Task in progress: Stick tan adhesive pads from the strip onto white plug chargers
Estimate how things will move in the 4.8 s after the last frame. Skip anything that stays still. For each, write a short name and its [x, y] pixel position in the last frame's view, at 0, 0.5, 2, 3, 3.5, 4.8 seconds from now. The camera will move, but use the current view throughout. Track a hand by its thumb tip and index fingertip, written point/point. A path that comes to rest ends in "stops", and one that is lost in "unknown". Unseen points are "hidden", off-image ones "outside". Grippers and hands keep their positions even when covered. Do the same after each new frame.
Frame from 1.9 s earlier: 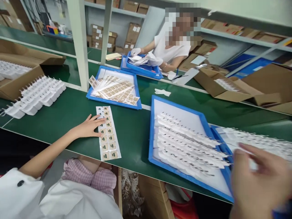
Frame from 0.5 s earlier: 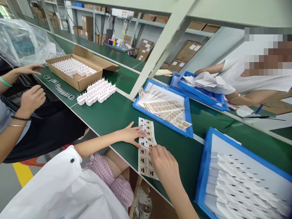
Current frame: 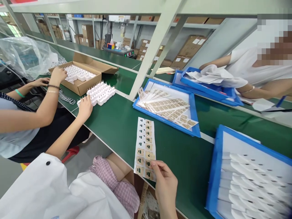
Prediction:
white plug charger: [81, 103] [91, 113] [172, 217] [152, 197] [152, 197] [150, 188]
tan adhesive pad: [151, 163] [158, 157] outside [155, 204] [155, 202] [151, 188]
left hand: [91, 104]/[89, 95] [94, 117]/[93, 112] outside/[183, 202] outside/[167, 205] outside/[165, 204] [148, 187]/[160, 192]
right hand: [151, 160]/[151, 165] [159, 161]/[158, 167] outside [162, 211]/outside [160, 207]/outside [144, 186]/[154, 203]

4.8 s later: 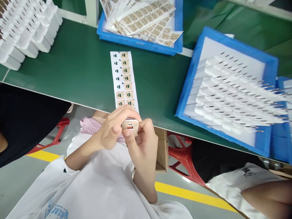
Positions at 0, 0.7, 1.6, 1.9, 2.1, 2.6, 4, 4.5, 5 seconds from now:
white plug charger: [130, 127] [130, 120] [130, 129] [132, 131] [133, 133] [134, 139] [173, 139] hidden hidden
tan adhesive pad: [130, 127] [131, 121] [134, 128] [136, 130] [137, 133] [139, 139] hidden hidden hidden
left hand: [123, 133]/[140, 126] [123, 137]/[142, 112] [141, 143]/[134, 118] [140, 145]/[135, 120] [142, 148]/[136, 121] [137, 151]/[138, 126] [186, 151]/[183, 127] unknown
right hand: [123, 129]/[136, 137] [124, 118]/[133, 128] [136, 137]/[133, 141] [137, 138]/[133, 143] [137, 139]/[135, 146] [140, 142]/[142, 149] [161, 141]/[165, 131] unknown

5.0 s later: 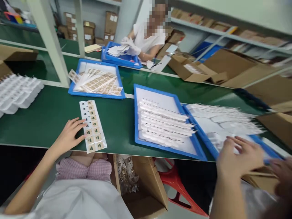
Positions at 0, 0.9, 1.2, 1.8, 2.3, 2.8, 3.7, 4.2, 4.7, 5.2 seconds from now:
white plug charger: hidden outside outside outside [13, 129] [66, 150] [85, 162] [86, 157] [86, 160] [87, 161]
tan adhesive pad: hidden hidden hidden [96, 131] [100, 136] [89, 143] [107, 151] [106, 154] [85, 164] [84, 164]
left hand: [86, 135]/[87, 127] [92, 137]/[92, 128] [93, 138]/[93, 126] [10, 110]/[2, 104] [16, 131]/[12, 124] [62, 156]/[61, 142] [92, 170]/[83, 155] [89, 168]/[88, 150] [72, 185]/[89, 151] [74, 168]/[91, 151]

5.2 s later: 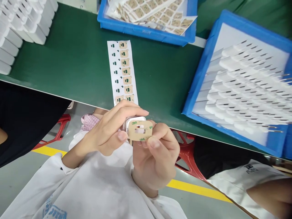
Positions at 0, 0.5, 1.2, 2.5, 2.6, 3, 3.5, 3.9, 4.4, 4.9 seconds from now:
white plug charger: [135, 125] [135, 124] [136, 123] [132, 125] [133, 127] [137, 126] [133, 127] [132, 130] [135, 129] [136, 135]
tan adhesive pad: [140, 130] [140, 130] [139, 127] [133, 125] [133, 126] [139, 126] [135, 127] [134, 129] [137, 128] [138, 134]
left hand: [129, 133]/[155, 114] [130, 133]/[154, 117] [132, 130]/[153, 115] [123, 134]/[142, 121] [121, 149]/[146, 123] [116, 155]/[143, 121] [120, 140]/[137, 118] [126, 135]/[132, 124] [134, 115]/[137, 125] [140, 119]/[136, 131]
right hand: [151, 132]/[150, 147] [149, 130]/[150, 146] [145, 129]/[148, 144] [126, 121]/[142, 133] [132, 121]/[144, 136] [129, 120]/[147, 134] [137, 129]/[139, 139] [128, 136]/[139, 141] [132, 137]/[138, 139] [141, 137]/[138, 143]

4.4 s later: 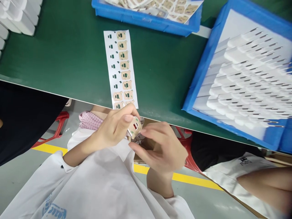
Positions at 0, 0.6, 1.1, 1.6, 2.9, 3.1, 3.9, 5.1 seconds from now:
white plug charger: [134, 128] [135, 134] [136, 141] [132, 125] outside outside hidden hidden
tan adhesive pad: [135, 127] [136, 133] [158, 114] hidden hidden hidden hidden hidden
white plug charger: hidden hidden hidden hidden hidden hidden [281, 122] [140, 134]
left hand: [131, 114]/[136, 123] [138, 117]/[135, 129] [130, 139]/[143, 123] [126, 145]/[135, 112] unknown
right hand: [130, 136]/[137, 138] [139, 135]/[137, 143] [164, 119]/[161, 123] [147, 127]/[150, 126] outside outside outside/[291, 123] [147, 143]/[156, 137]

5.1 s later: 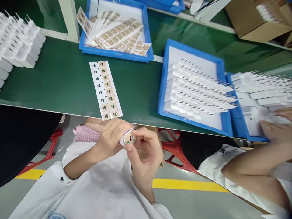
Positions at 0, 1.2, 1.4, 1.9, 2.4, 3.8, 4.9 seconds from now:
white plug charger: [128, 138] [128, 134] [128, 135] [129, 136] [130, 141] [131, 141] [118, 141]
tan adhesive pad backing: [130, 139] [130, 134] [130, 134] [130, 135] [131, 140] [133, 140] [145, 138]
left hand: [134, 134]/[132, 130] [136, 133]/[130, 128] [138, 136]/[131, 129] [132, 130]/[130, 129] [134, 135]/[132, 134] [136, 135]/[131, 134] [140, 142]/[132, 131]
right hand: [128, 140]/[131, 133] [130, 140]/[128, 143] [131, 139]/[130, 145] [129, 141]/[126, 143] [130, 144]/[126, 150] [135, 143]/[131, 150] [145, 135]/[145, 139]

